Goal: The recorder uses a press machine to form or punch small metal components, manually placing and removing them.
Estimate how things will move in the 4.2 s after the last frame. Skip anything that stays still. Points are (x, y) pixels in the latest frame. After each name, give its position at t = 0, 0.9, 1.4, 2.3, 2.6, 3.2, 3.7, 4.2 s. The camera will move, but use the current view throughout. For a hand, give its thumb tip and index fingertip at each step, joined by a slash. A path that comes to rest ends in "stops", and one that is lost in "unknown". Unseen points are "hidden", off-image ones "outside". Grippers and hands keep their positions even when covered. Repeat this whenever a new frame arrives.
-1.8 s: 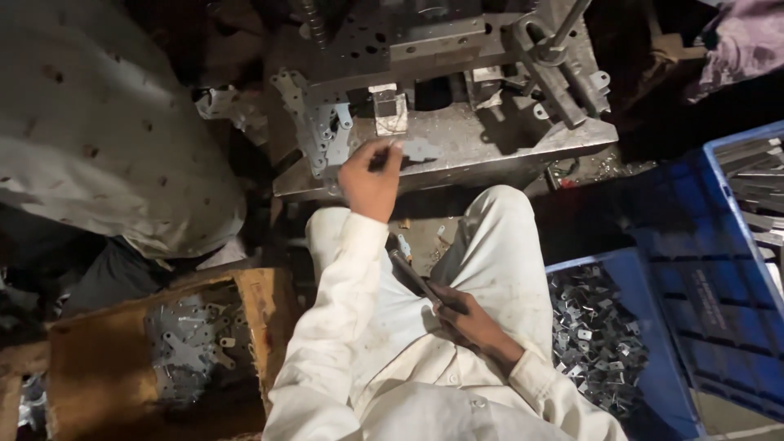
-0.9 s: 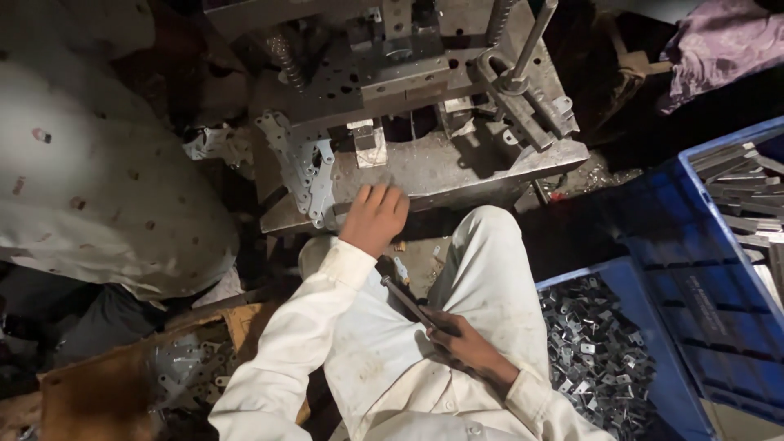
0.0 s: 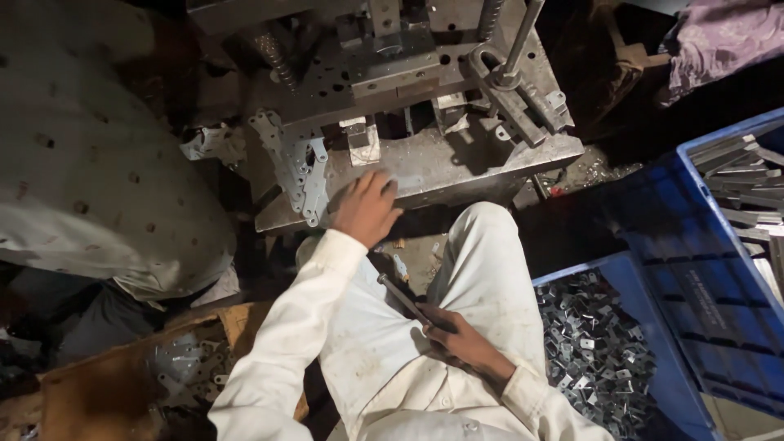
long steel bolt: (407, 301) (407, 301) (408, 300) hidden hidden (429, 259) (429, 48) (436, 69)
grey metal strip with holes: (399, 183) (406, 34) (412, 33) (362, 46) stops
left hand: (397, 208)/(392, 186) (383, 63)/(381, 55) (411, 84)/(398, 46) (441, 288)/(430, 265) (423, 271)/(412, 252) (387, 262)/(379, 241) (332, 101)/(391, 88) (328, 95)/(388, 92)
right hand: (427, 330)/(419, 306) (430, 329)/(419, 305) (429, 330)/(419, 305) (438, 339)/(439, 313) (433, 330)/(433, 306) (450, 307)/(447, 281) (457, 108)/(447, 63) (476, 122)/(461, 85)

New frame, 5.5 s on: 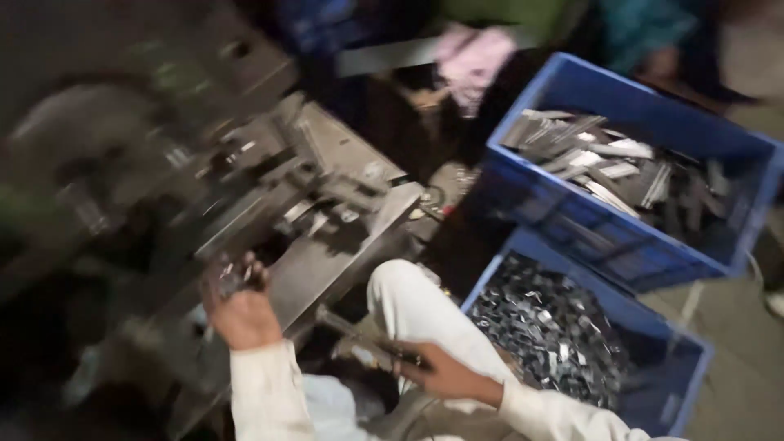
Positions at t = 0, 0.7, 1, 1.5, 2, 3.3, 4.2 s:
long steel bolt: (355, 333) (365, 352) (369, 359) (361, 364) stops
grey metal strip with holes: hidden hidden hidden (211, 367) (226, 362) (290, 308) (212, 188)
left hand: (226, 264)/(237, 257) (500, 303)/(475, 258) (300, 356)/(284, 344) (258, 379)/(223, 376) (204, 367)/(198, 365) (288, 337)/(283, 323) (206, 215)/(201, 204)
right hand: (399, 368)/(378, 341) (412, 407)/(400, 392) (396, 378)/(388, 357) (382, 384)/(372, 358) (378, 382)/(370, 357) stops

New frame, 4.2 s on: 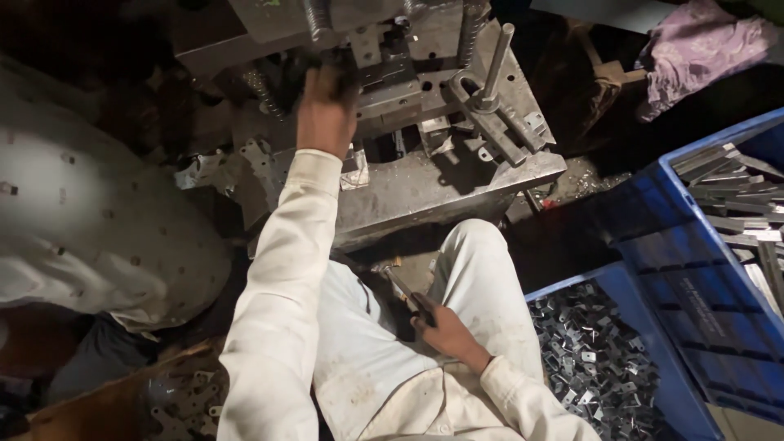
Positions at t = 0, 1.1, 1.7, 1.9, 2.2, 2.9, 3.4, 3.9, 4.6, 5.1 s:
long steel bolt: (407, 294) (405, 294) (406, 294) (407, 295) (407, 293) (407, 288) (409, 275) (437, 143) (417, 126) (434, 231)
grey metal strip with holes: (368, 74) (374, 77) (379, 80) (381, 80) (364, 70) (364, 70) (364, 70) (364, 70) (372, 131) (467, 194)
left hand: (353, 96)/(354, 84) (391, 116)/(370, 86) (394, 114)/(372, 87) (399, 120)/(369, 80) (422, 262)/(394, 231) (415, 295)/(408, 287) (396, 292)/(389, 275) (355, 228)/(389, 216) (339, 155)/(377, 146) (464, 190)/(484, 193)
right hand: (415, 321)/(416, 294) (415, 323)/(415, 296) (415, 323)/(415, 296) (415, 323)/(414, 297) (417, 326)/(414, 303) (413, 312)/(414, 291) (428, 313)/(425, 280) (460, 208)/(459, 172) (455, 170)/(442, 139) (471, 292)/(471, 266)

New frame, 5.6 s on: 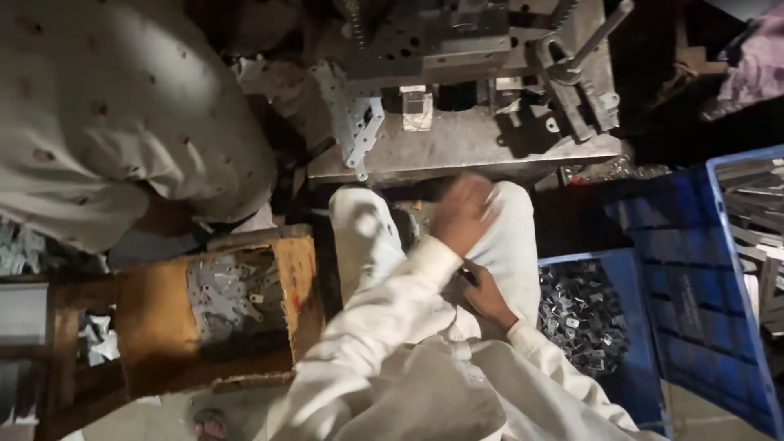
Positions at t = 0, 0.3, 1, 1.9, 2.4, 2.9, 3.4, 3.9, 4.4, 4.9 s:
long steel bolt: (463, 272) (441, 250) (444, 248) (444, 246) (446, 250) (447, 250) (463, 264) (449, 239) (516, 128) (511, 52)
grey metal strip with holes: (365, 137) (365, 137) (376, 128) (418, 102) (448, 61) (480, 17) (473, 10) stops
left hand: (500, 210)/(494, 192) (377, 155)/(362, 133) (378, 149)/(360, 134) (389, 125)/(395, 110) (453, 36)/(461, 14) (461, 55)/(453, 16) (461, 203)/(450, 179) (410, 223)/(399, 205) (401, 141)/(439, 128) (408, 70)/(458, 68)
right hand: (463, 279)/(458, 256) (456, 278)/(454, 256) (456, 276)/(455, 254) (454, 274)/(455, 254) (456, 276)/(456, 252) (455, 276)/(455, 253) (458, 279)/(457, 254) (462, 275)/(462, 249) (524, 185)/(528, 151) (524, 93)/(522, 52)

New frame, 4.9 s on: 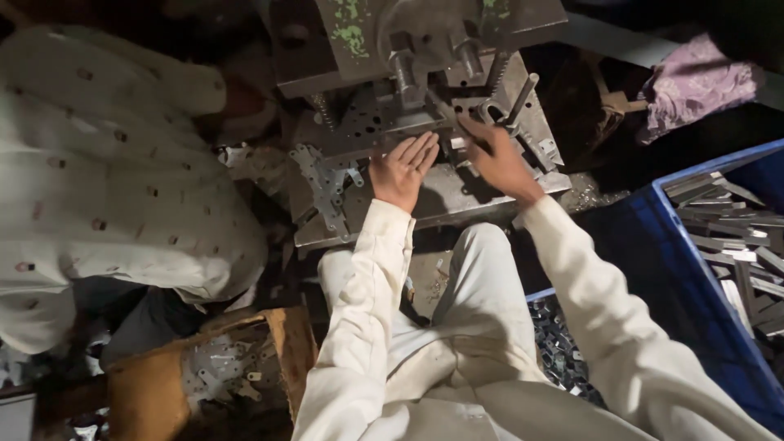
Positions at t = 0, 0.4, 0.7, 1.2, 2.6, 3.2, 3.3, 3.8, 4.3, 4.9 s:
long steel bolt: (456, 120) (461, 129) (442, 150) (461, 308) (434, 301) (437, 306) (433, 301) (433, 298) (435, 299) (440, 302)
grey metal strip with holes: (410, 100) (408, 116) (386, 134) (450, 166) hidden hidden hidden hidden hidden hidden
grey metal strip with holes: hidden hidden hidden hidden (358, 212) (379, 191) (375, 198) (387, 193) (412, 106) (428, 103)
grey metal strip with holes: hidden hidden hidden hidden hidden (378, 193) (375, 200) (385, 197) (396, 194) (396, 194)
left hand: (375, 143)/(417, 136) (380, 141)/(411, 140) (360, 143)/(389, 142) (459, 171)/(469, 174) (378, 232)/(373, 226) (364, 188)/(359, 189) (358, 196)/(351, 197) (365, 201)/(369, 205) (383, 111)/(379, 120) (428, 141)/(413, 119)
right hand: (473, 150)/(465, 119) (485, 174)/(478, 144) (472, 194)/(462, 165) (471, 331)/(463, 304) (454, 329)/(446, 307) stops

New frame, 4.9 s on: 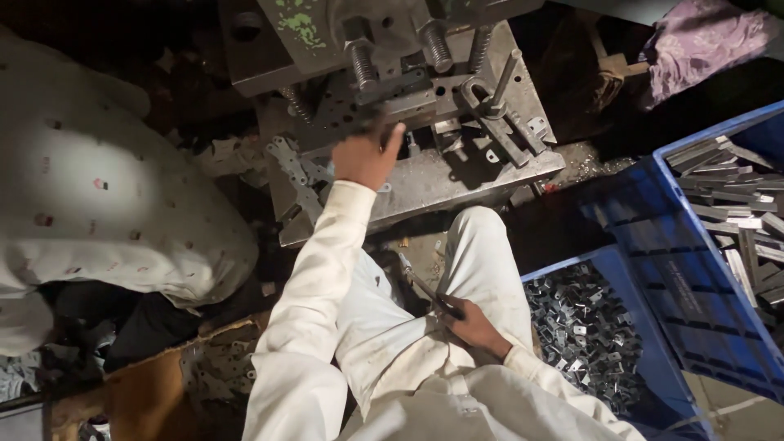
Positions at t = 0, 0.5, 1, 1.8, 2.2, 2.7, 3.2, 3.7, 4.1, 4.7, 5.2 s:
long steel bolt: (429, 292) (429, 290) (437, 290) (444, 269) (445, 281) (439, 277) (439, 278) (438, 277) (437, 259) (434, 92) (434, 98)
grey metal strip with holes: (394, 87) (400, 85) (384, 69) stops
left hand: (398, 127)/(381, 105) (407, 119)/(391, 97) (415, 246)/(404, 232) (416, 283)/(410, 282) (421, 287)/(415, 286) (421, 287)/(414, 287) (421, 288)/(415, 288) (420, 287)/(413, 288) (417, 285)/(412, 285) (397, 248)/(404, 240) (361, 130)/(398, 124)
right hand: (443, 315)/(439, 296) (445, 316)/(440, 295) (445, 319)/(443, 300) (447, 291)/(462, 306) (448, 295)/(456, 309) (444, 300)/(447, 304) (443, 302)/(451, 306) (441, 301)/(447, 304) (450, 298)/(453, 289) (454, 132)/(447, 97) (453, 127)/(441, 93)

